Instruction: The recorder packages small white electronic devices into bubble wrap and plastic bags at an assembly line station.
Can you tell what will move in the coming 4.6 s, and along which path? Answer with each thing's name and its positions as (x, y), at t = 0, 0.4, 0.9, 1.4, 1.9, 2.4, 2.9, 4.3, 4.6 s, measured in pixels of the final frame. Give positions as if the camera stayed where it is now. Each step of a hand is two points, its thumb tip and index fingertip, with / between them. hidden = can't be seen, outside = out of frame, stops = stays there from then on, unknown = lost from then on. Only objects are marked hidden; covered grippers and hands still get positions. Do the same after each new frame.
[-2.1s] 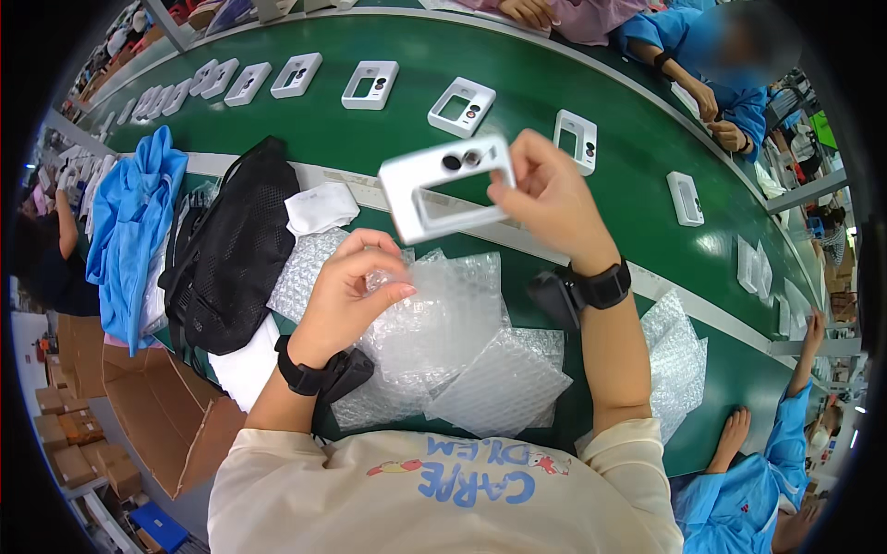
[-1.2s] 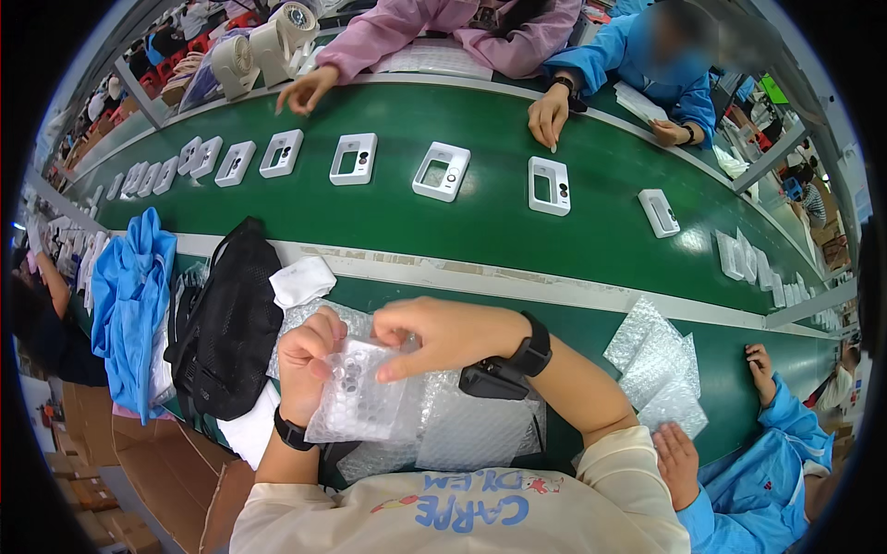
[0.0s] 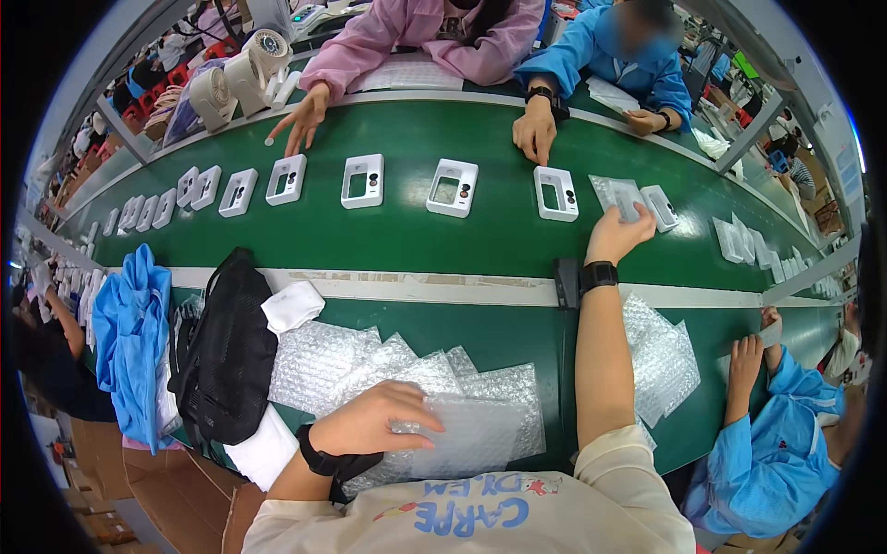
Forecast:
white rectangular device: (619, 199) (693, 231) stops
bubble wrap bag: (618, 198) (692, 231) stops
white rectangular device: (452, 187) (452, 187) (477, 209) (499, 200) (486, 208) (494, 223) (458, 260) (561, 206) (578, 203)
bubble wrap bag: (466, 436) (439, 407) (432, 382) (383, 312) (397, 315) (408, 283) (403, 272) (555, 203) (575, 199)
left hand: (426, 446)/(441, 423) (408, 392)/(413, 359) (395, 369)/(379, 354) (340, 327)/(325, 329) (354, 293)/(353, 266) (443, 315)/(439, 300) (400, 269)/(399, 269) (399, 259)/(406, 258) (399, 257)/(407, 256)
right hand: (628, 207)/(636, 209) (472, 231)/(472, 210) (496, 218)/(504, 203) (524, 209)/(530, 204) (512, 204)/(496, 206) (516, 216)/(507, 204) (471, 249)/(469, 225) (562, 206)/(564, 206) (568, 210)/(589, 205)

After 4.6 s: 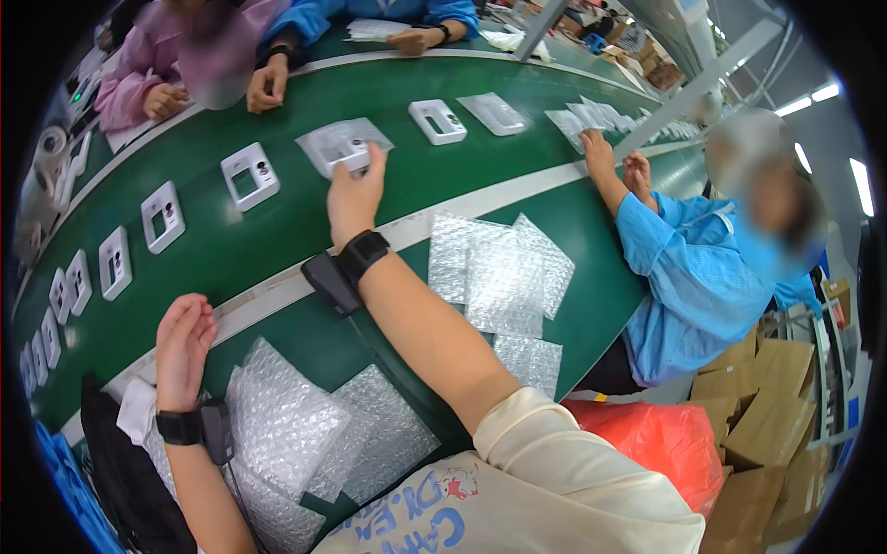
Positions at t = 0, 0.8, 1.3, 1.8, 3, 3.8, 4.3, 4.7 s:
white rectangular device: (345, 150) (468, 120) stops
bubble wrap bag: (344, 147) (468, 120) stops
white rectangular device: (162, 216) (162, 216) (162, 216) (162, 216) (162, 216) (162, 216) (321, 148) (345, 137)
left hand: (191, 304)/(199, 298) (203, 296)/(214, 292) (206, 288)/(216, 285) (215, 292)/(223, 288) (225, 264)/(230, 264) (216, 287)/(225, 278) (232, 424)/(223, 401) unknown
right hand: (344, 162)/(368, 146) (435, 357)/(429, 352) (347, 371)/(342, 368) (312, 376)/(309, 361) (286, 203)/(280, 180) (302, 207)/(299, 171) (303, 177)/(312, 173) (332, 165)/(337, 168)

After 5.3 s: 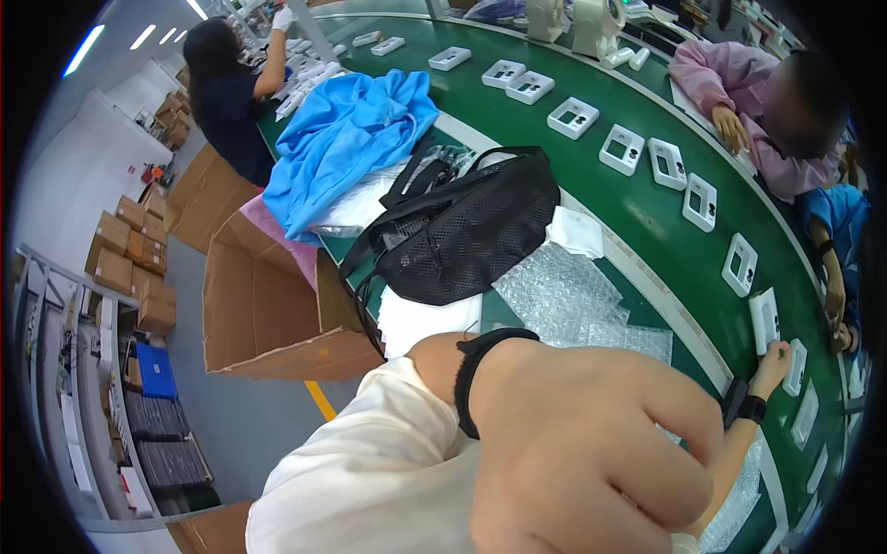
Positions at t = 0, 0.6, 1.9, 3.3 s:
white rectangular device: (765, 320) (763, 334) (749, 357) (773, 414)
bubble wrap bag: (626, 349) hidden (615, 263) (671, 326)
right hand: (775, 342)/(776, 346) (778, 332)/(775, 331) (777, 323)/(775, 316) (747, 387)/(742, 388)

